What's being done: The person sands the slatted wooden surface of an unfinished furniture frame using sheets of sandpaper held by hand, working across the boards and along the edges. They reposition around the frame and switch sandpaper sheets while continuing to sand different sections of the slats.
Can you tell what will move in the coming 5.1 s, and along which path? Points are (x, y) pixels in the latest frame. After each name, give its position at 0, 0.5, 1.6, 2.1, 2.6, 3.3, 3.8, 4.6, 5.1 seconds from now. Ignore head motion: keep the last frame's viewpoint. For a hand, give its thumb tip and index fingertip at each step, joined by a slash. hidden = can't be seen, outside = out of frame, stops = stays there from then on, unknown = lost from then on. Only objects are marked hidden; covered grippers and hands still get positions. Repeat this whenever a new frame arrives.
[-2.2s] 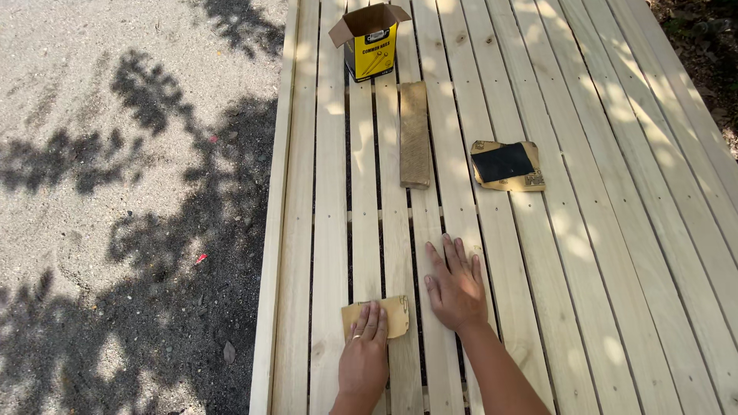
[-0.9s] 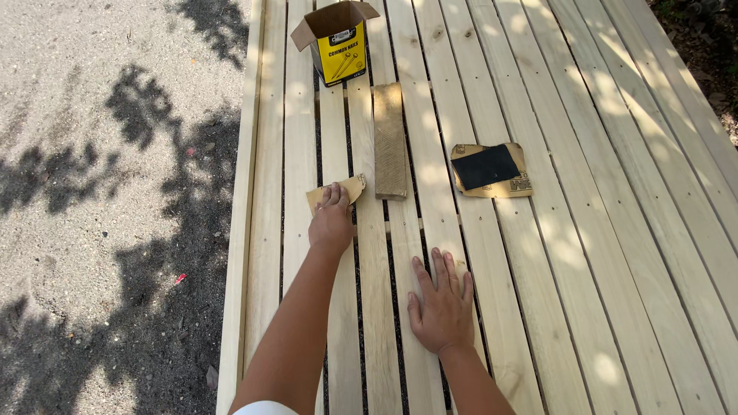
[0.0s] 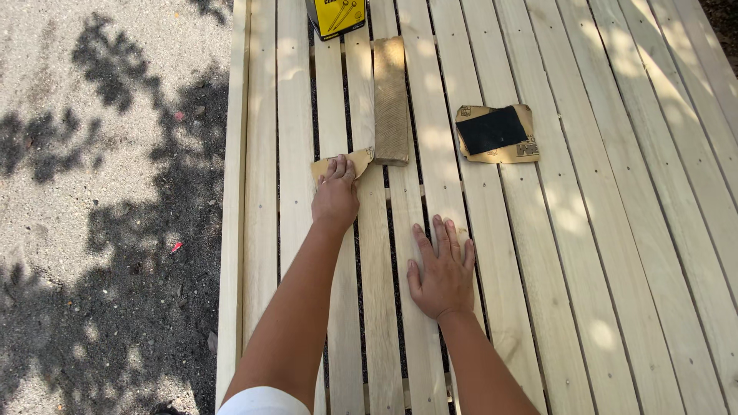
tan-backed sandpaper sheet: (344, 166) (388, 404) (379, 394) (376, 162) (404, 362) (441, 377) (434, 280) (415, 216) (419, 212)
left hand: (353, 188)/(351, 166) (394, 401)/(395, 377) (388, 378)/(384, 358) (383, 184)/(382, 162) (409, 383)/(412, 354) (411, 353)/(411, 342) (365, 278)/(348, 247) (357, 279)/(341, 248) (338, 287)/(322, 252)
right hand: (413, 262)/(419, 226) (426, 256)/(424, 223) (424, 260)/(422, 225) (425, 261)/(422, 227) (453, 244)/(444, 204) (456, 380)/(449, 345) (408, 298)/(409, 269) (394, 239)/(395, 214) (395, 231)/(395, 206)

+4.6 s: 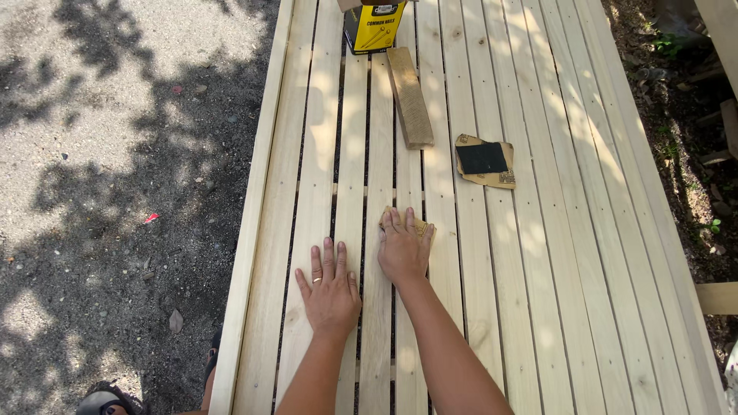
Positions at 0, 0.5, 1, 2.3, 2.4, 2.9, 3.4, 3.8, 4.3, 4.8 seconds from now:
tan-backed sandpaper sheet: (405, 226) (408, 223) (393, 339) (386, 234) (387, 288) (357, 348) (332, 223) (333, 354) (351, 206) (423, 337)
left hand: (347, 273)/(336, 244) (330, 279)/(320, 245) (333, 282)/(322, 248) (332, 277)/(321, 245) (330, 278)/(320, 245) (324, 285)/(320, 253) (229, 262)/(235, 239) (269, 268)/(242, 241) (266, 268)/(242, 239) (337, 298)/(320, 264)
right hand: (385, 243)/(387, 222) (385, 236)/(387, 215) (368, 353)/(366, 323) (362, 243)/(362, 221) (361, 297)/(360, 271) (335, 360)/(332, 331) (303, 237)/(306, 213) (318, 374)/(304, 346) (333, 218)/(330, 199) (399, 346)/(398, 320)

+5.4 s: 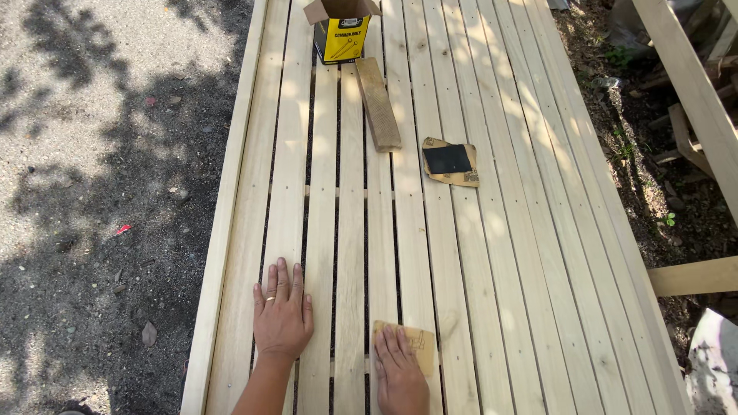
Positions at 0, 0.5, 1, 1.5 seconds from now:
tan-backed sandpaper sheet: (405, 348) (419, 203) (433, 400) (410, 161)
left hand: (307, 293)/(297, 261) (352, 287)/(340, 253) stops
right hand: (380, 359)/(379, 332) (398, 208)/(401, 189) (402, 386)/(399, 358) (397, 170)/(397, 155)

